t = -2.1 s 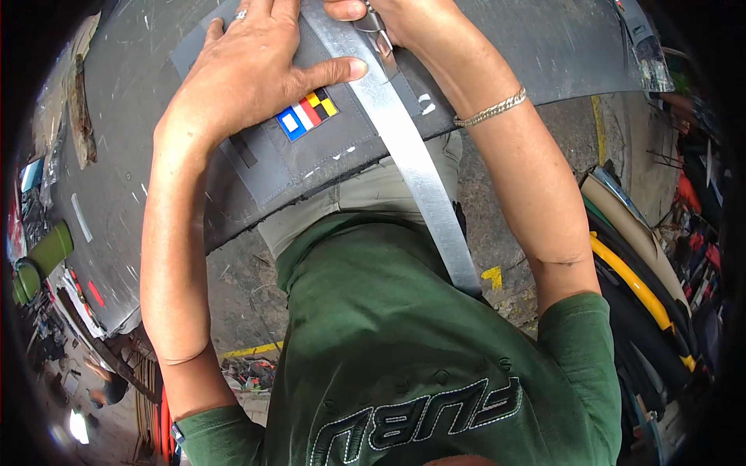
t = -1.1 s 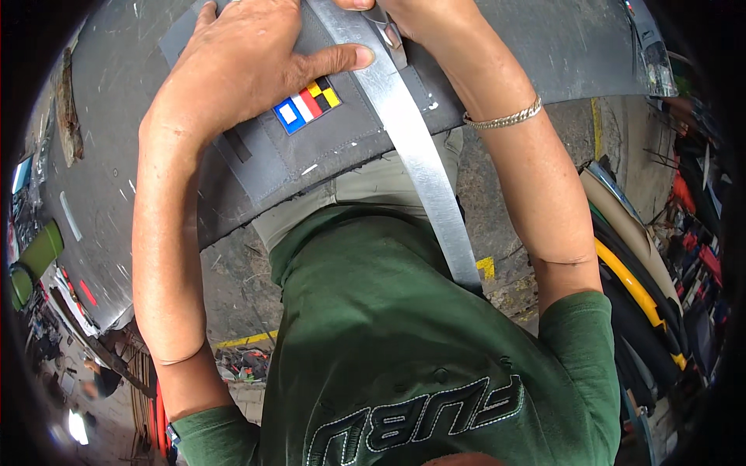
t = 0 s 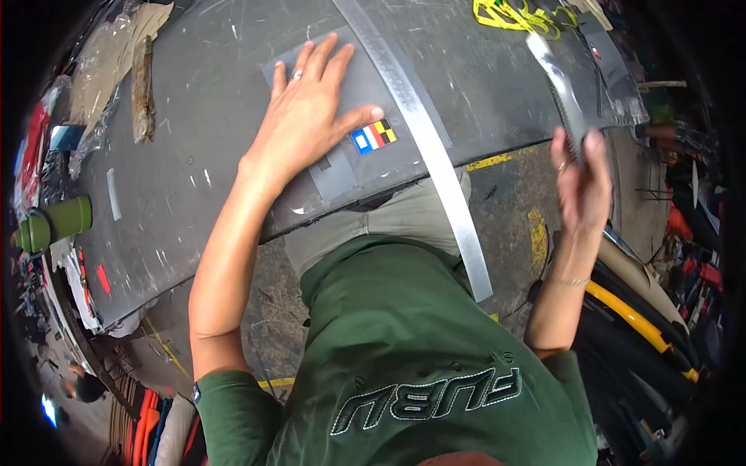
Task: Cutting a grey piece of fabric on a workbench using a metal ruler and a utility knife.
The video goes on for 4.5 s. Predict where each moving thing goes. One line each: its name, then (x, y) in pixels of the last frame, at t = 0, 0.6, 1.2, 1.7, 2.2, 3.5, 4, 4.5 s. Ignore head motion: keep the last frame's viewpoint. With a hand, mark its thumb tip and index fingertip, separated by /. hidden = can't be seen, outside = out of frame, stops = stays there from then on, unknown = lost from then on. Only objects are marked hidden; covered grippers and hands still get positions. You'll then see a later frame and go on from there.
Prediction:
long metal ruler: (422, 126) (425, 114) (483, 112) (492, 64) (482, 69) (378, 133) (370, 128) (378, 136)
metal utility knife: (571, 119) (506, 215) (552, 188) (513, 199) (515, 203) (459, 212) (443, 234) (457, 207)
grey fabric piece with flag patch: (353, 107) (333, 114) (336, 90) (348, 89) (411, 75) stops
left hand: (383, 116)/(350, 48) (380, 140)/(356, 88) (298, 131)/(290, 89) (317, 136)/(302, 102) (331, 138)/(296, 85) (343, 109)/(319, 68) (342, 97)/(321, 61) (346, 97)/(322, 56)
right hand: (593, 141)/(580, 124) (477, 207)/(483, 215) (527, 192)/(535, 179) (489, 195)/(501, 190) (486, 195)/(497, 191) (441, 210)/(444, 212) (431, 225)/(436, 209) (431, 213)/(432, 215)

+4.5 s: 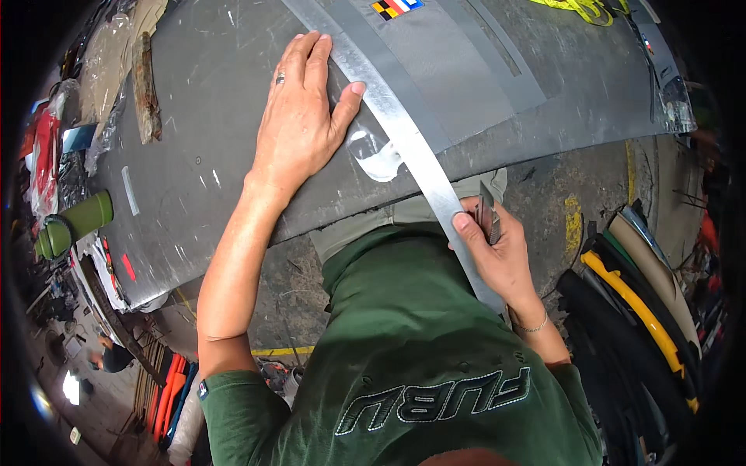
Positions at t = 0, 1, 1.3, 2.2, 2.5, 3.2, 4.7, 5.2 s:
long metal ruler: (400, 128) (378, 130) (382, 130) (408, 137) (409, 139) (405, 128) (407, 129) (410, 140)
metal utility knife: (486, 212) (440, 250) (441, 249) (491, 203) (492, 204) (490, 211) (492, 199) (475, 183)
left hand: (360, 85)/(330, 39) (327, 89)/(323, 42) (326, 88)/(320, 43) (378, 104)/(336, 38) (376, 108)/(334, 42) (383, 109)/(330, 42) (383, 100)/(328, 28) (380, 109)/(319, 37)
right hand: (457, 218)/(459, 217) (435, 229)/(443, 212) (438, 234)/(445, 213) (455, 204)/(455, 197) (454, 207)/(456, 201) (460, 206)/(460, 202) (456, 201)/(455, 196) (449, 190)/(448, 184)

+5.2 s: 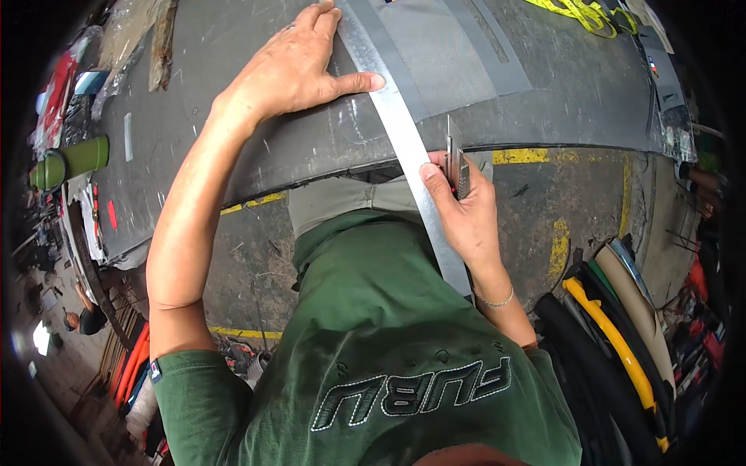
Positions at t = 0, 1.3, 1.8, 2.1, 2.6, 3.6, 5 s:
long metal ruler: (395, 114) (398, 119) (399, 121) (401, 118) (403, 115) (396, 111) (407, 124)
metal utility knife: (455, 165) (467, 157) (469, 158) (475, 165) (396, 38) (377, 25) (420, 108)
right hand: (427, 168)/(428, 164) (428, 167)/(425, 162) (427, 168)/(425, 162) (445, 177)/(463, 158) (430, 79)/(415, 18) (403, 54)/(386, 9) (454, 155)/(431, 91)

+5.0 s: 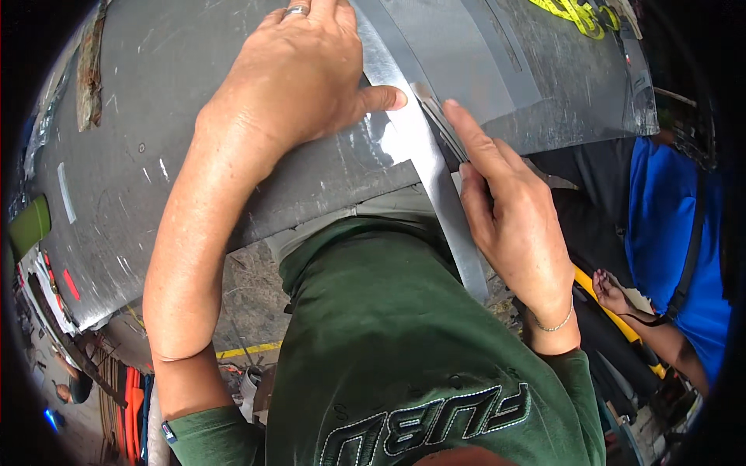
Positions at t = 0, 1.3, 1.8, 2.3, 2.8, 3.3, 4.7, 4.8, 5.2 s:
long metal ruler: (417, 137) (412, 138) (414, 138) (416, 139) (417, 140) (416, 139) (391, 91) (400, 90) (394, 99)
metal utility knife: (443, 125) hidden (409, 55) (412, 61) (411, 61) (415, 66) hidden hidden (523, 195)
left hand: (378, 92)/(342, 6) (377, 85)/outside unknown

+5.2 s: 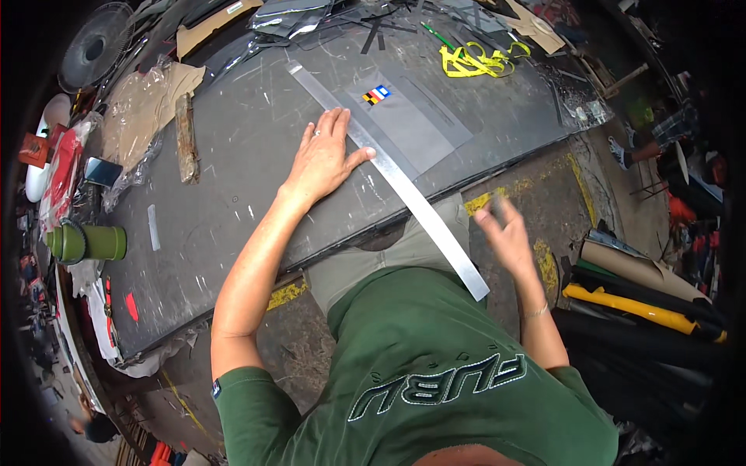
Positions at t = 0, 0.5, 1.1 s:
long metal ruler: (390, 172) (445, 135) (444, 148)
metal utility knife: (498, 212) (511, 241) (498, 224)
left hand: (375, 154)/(343, 110) (359, 178)/(348, 161) (383, 168)/(366, 133)
right hand: (481, 215)/(483, 206) (499, 233)/(508, 244) (475, 220)/(480, 226)

